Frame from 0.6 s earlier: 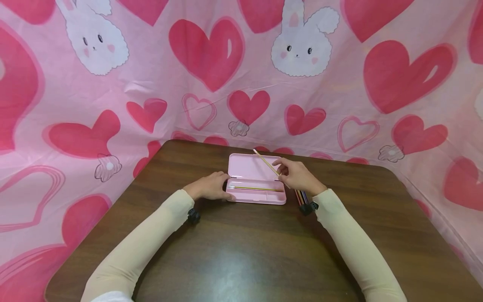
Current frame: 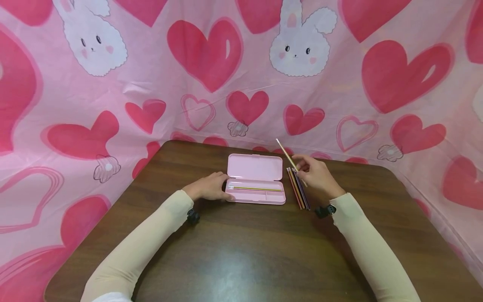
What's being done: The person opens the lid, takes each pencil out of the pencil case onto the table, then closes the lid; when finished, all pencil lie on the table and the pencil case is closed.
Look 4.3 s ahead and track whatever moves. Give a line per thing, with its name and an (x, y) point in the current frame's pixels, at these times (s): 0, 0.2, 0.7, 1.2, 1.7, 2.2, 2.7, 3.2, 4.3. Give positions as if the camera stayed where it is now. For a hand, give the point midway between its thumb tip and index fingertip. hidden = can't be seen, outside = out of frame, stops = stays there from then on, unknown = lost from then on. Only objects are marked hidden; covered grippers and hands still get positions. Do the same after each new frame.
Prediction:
yellow pencil: (289, 159) (298, 161) (308, 163) (310, 168) (306, 184) (304, 189) stops
right hand: (296, 165) (301, 165) (311, 166) (312, 173) (308, 189) (305, 193) (301, 177) (281, 179) (266, 190)

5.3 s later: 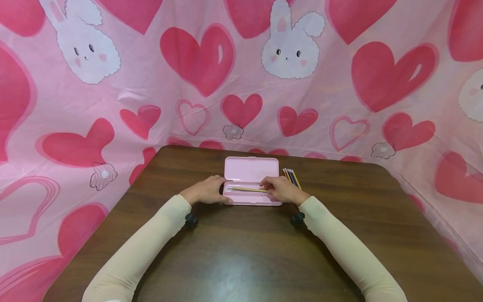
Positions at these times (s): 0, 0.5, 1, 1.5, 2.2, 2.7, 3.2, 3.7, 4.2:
yellow pencil: (251, 190) (251, 189) (258, 177) (279, 165) (302, 170) (307, 182) (305, 185) (303, 186) (300, 183)
right hand: (264, 190) (265, 190) (273, 180) (284, 174) (305, 176) (309, 187) (307, 189) (305, 190) (303, 179)

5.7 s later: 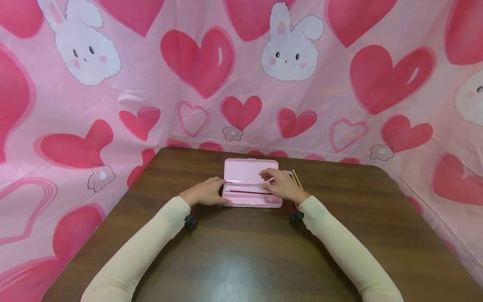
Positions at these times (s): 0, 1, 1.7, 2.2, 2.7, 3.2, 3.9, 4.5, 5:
red pencil: (251, 192) (249, 194) (249, 194) (249, 194) (256, 174) (281, 159) (291, 158) (306, 164) (309, 179)
right hand: (261, 182) (263, 193) (265, 194) (264, 194) (269, 180) (284, 165) (296, 165) (307, 167) (311, 182)

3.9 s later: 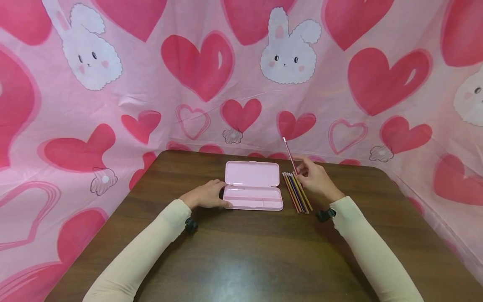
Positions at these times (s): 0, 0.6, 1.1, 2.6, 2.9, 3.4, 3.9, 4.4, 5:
red pencil: (291, 159) (306, 165) (309, 180) (305, 193) stops
right hand: (296, 167) (307, 168) (311, 184) (307, 180) (303, 170) (295, 165) (280, 165) (264, 194) (264, 196)

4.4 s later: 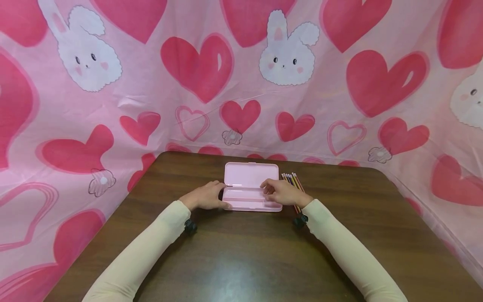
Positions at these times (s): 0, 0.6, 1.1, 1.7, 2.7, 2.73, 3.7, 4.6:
dark blue pencil: hidden hidden hidden hidden (259, 168) (263, 167) (304, 157) (312, 171)
right hand: (263, 195) (263, 197) (264, 198) (265, 201) (273, 178) (274, 176) (310, 163) (316, 177)

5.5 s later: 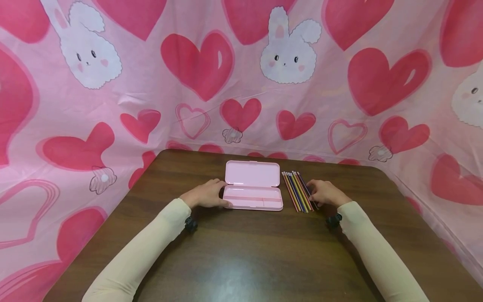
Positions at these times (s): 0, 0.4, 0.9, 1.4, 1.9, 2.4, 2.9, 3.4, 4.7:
pink pencil case: (253, 185) (253, 185) (253, 185) (253, 185) (252, 186) (253, 186) (252, 192) (252, 196) (252, 197)
right hand: (309, 195) (307, 182) (286, 162) (277, 163) (277, 163) (276, 164) (267, 177) (266, 193) (262, 199)

